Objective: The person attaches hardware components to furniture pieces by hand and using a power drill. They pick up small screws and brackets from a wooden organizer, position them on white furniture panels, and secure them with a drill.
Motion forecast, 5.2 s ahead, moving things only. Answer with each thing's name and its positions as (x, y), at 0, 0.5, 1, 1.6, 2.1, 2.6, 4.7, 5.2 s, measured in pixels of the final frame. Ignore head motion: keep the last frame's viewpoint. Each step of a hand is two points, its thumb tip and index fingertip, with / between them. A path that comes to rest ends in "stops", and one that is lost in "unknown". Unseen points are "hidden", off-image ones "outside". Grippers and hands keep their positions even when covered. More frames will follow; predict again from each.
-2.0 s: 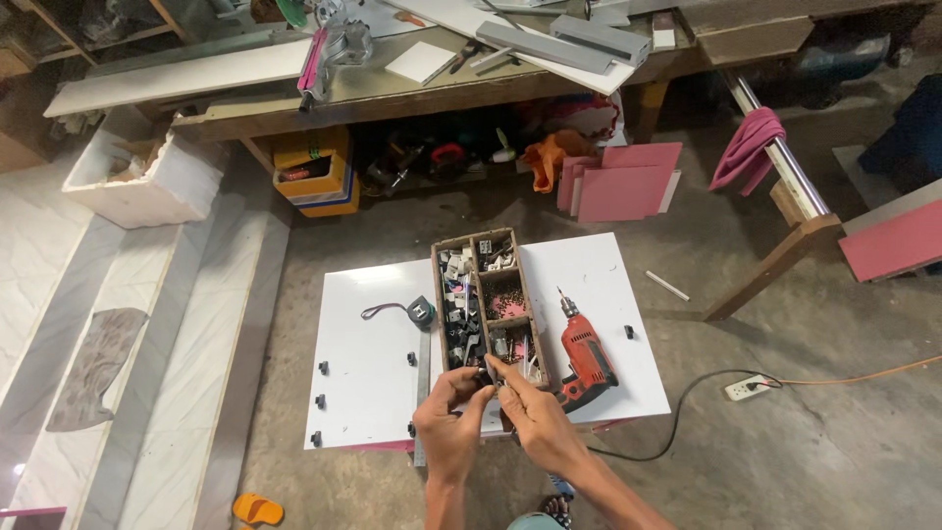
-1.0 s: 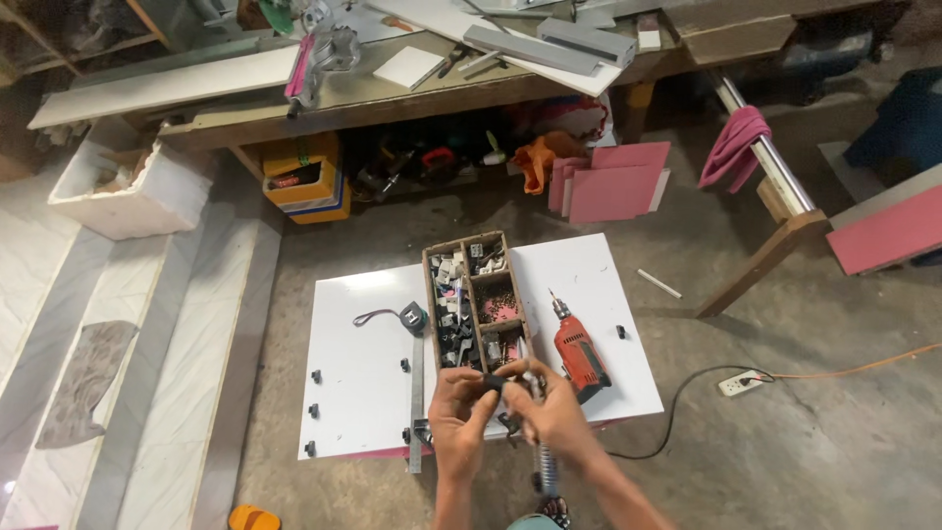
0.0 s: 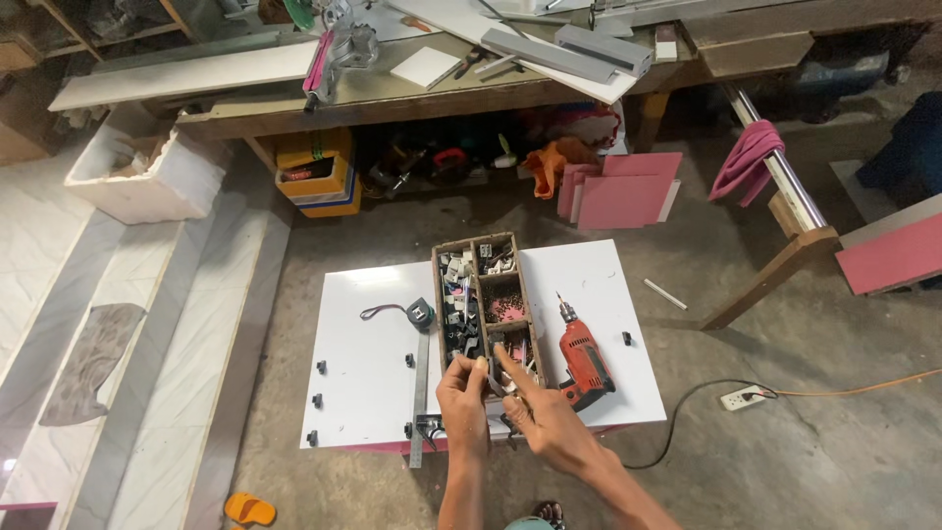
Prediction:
gray utility knife: (503, 395) (495, 391) (488, 386) (493, 390) (551, 452) (542, 479) (547, 331) (547, 331)
small black plastic bracket: (484, 374) (482, 371) (481, 378) (482, 385) (477, 371) (481, 383) hidden (420, 523)
left hand: (482, 359)/(484, 380) (476, 362)/(473, 390) (469, 366)/(467, 394) (472, 373)/(465, 401) (469, 375)/(473, 362) (477, 389)/(472, 368) unknown
right hand: (501, 396)/(496, 344) (494, 403)/(487, 350) (487, 401)/(484, 362) (486, 398)/(482, 380) (517, 373)/(496, 366) (498, 393)/(479, 382) (578, 394)/(613, 404) (593, 374)/(587, 382)

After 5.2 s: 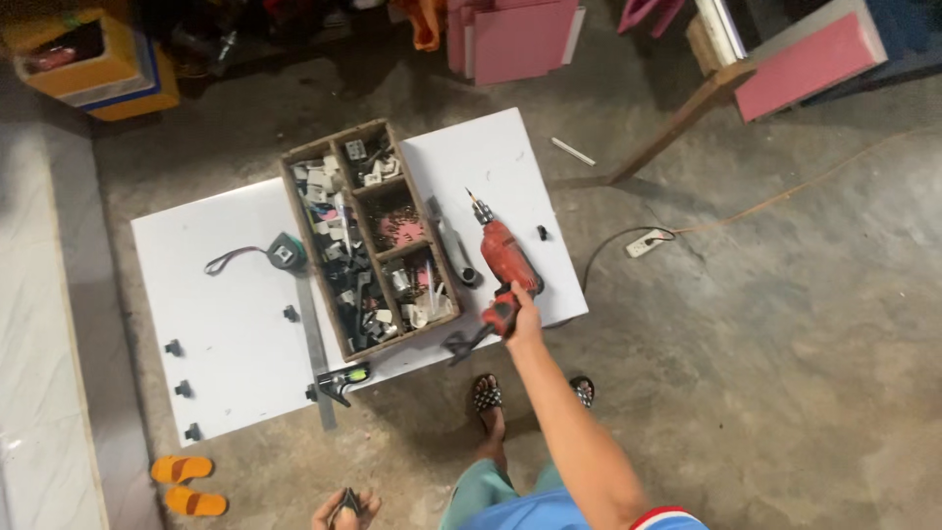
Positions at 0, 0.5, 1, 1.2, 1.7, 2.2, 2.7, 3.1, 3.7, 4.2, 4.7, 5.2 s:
red corded power drill: (508, 265) (682, 365) (749, 454) (753, 455) (750, 446) (728, 445) (723, 443) (719, 413) (673, 371) (649, 346) (645, 341) (636, 337)
small black plastic bracket: (349, 502) (536, 322) (562, 300) (562, 303) stops
left hand: (351, 498)/(345, 492) (549, 329)/(539, 328) (566, 295)/(554, 290) (564, 294)/(559, 300) (574, 315)/(554, 288) (565, 296)/(552, 283) (565, 299)/(555, 293) (565, 298)/(560, 301) stops
right hand: (512, 284)/(506, 292) (698, 425)/(652, 385) (767, 511)/(719, 476) (772, 509)/(735, 473) (765, 496)/(727, 465) (750, 490)/(720, 461) (744, 491)/(723, 451) (732, 456)/(725, 411) (677, 404)/(684, 370) (653, 378)/(661, 345) (649, 372)/(657, 340) (642, 371)/(651, 329)

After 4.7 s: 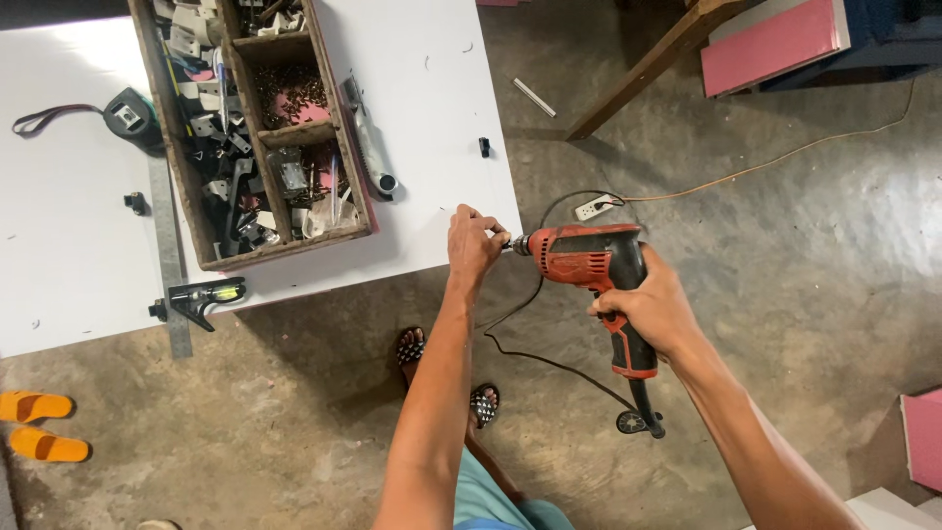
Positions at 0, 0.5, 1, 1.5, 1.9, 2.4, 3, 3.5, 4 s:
red corded power drill: (592, 262) (580, 257) (560, 236) (562, 227) (559, 227) (555, 229) (556, 232) (549, 234) (548, 237)
left hand: (507, 236)/(502, 237) (507, 238)/(502, 239) (510, 239)/(469, 179) stops
right hand: (588, 310)/(604, 275) (581, 308)/(598, 261) (584, 281)/(574, 209) (579, 272)/(574, 202) (590, 269)/(565, 212) (598, 278)/(564, 208) (597, 265)/(563, 206) (589, 260)/(554, 202) (590, 261)/(556, 212)

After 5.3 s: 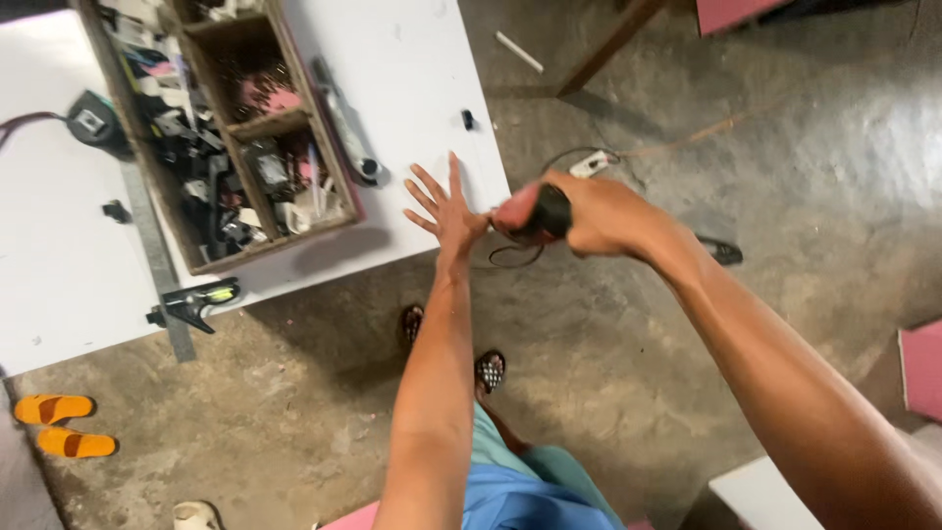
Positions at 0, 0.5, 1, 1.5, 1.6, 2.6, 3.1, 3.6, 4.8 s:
red corded power drill: (536, 213) (516, 202) (646, 2) outside outside outside stops
combination square with black head: (162, 274) (162, 274) (162, 274) (162, 274) (162, 274) (162, 274) (184, 331) (418, 301) (483, 204)
left hand: (500, 215)/(451, 154) (500, 215)/(448, 157) (498, 211)/(451, 169) (501, 216)/(488, 220) (499, 216)/(487, 219) (190, 342)/(147, 382) (208, 376)/(203, 369) unknown
right hand: (584, 249)/(543, 200) (589, 233)/(523, 191) (708, 97)/outside (501, 26)/(498, 2) (490, 20)/outside (451, 26)/outside (525, 203)/(554, 176) (418, 346)/(431, 318) (480, 249)/(527, 205)

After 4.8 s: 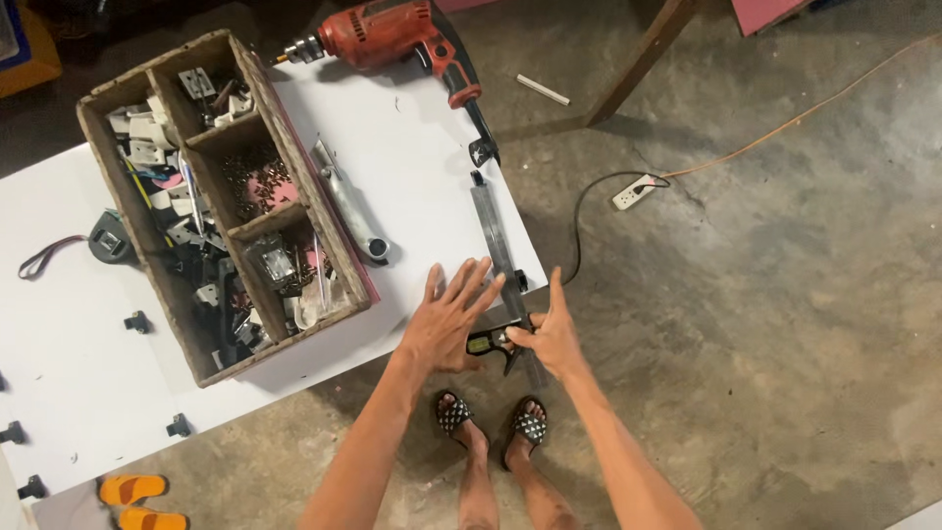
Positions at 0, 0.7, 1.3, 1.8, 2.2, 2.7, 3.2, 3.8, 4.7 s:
combination square with black head: (506, 283) (496, 264) (496, 261) (498, 268) stops
left hand: (483, 372)/(505, 281) (489, 346)/(504, 265) stops
right hand: (509, 331)/(560, 273) (513, 310)/(557, 266) (521, 293)/(530, 275) (523, 292)/(527, 275) (534, 295)/(536, 263) (468, 230)/(489, 175) (479, 230)/(494, 176) (494, 220)/(499, 191) (491, 180)/(497, 173)

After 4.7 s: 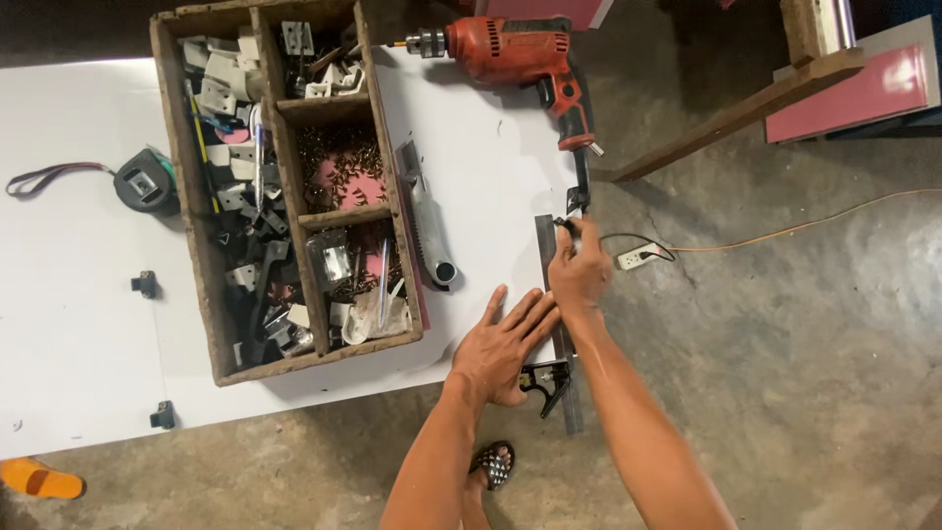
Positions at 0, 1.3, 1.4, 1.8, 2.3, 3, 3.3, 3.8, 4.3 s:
combination square with black head: (558, 321) (555, 315) (555, 317) (554, 317) (555, 316) (554, 318) (558, 316) (560, 319) (551, 268)
left hand: (519, 396)/(561, 310) (511, 393)/(563, 307) (514, 394)/(562, 308) (514, 397)/(562, 307) (509, 389)/(565, 305) (508, 393)/(563, 306) (514, 389)/(569, 301) (526, 389)/(547, 321) (557, 331)/(566, 296)
right hand: (566, 226)/(571, 219) (562, 231)/(564, 225) (559, 226)/(565, 224) (558, 228)/(564, 226) (563, 231)/(563, 226) (560, 237)/(573, 216) (563, 233)/(575, 219) (442, 207)/(434, 198) (389, 269)/(389, 259)

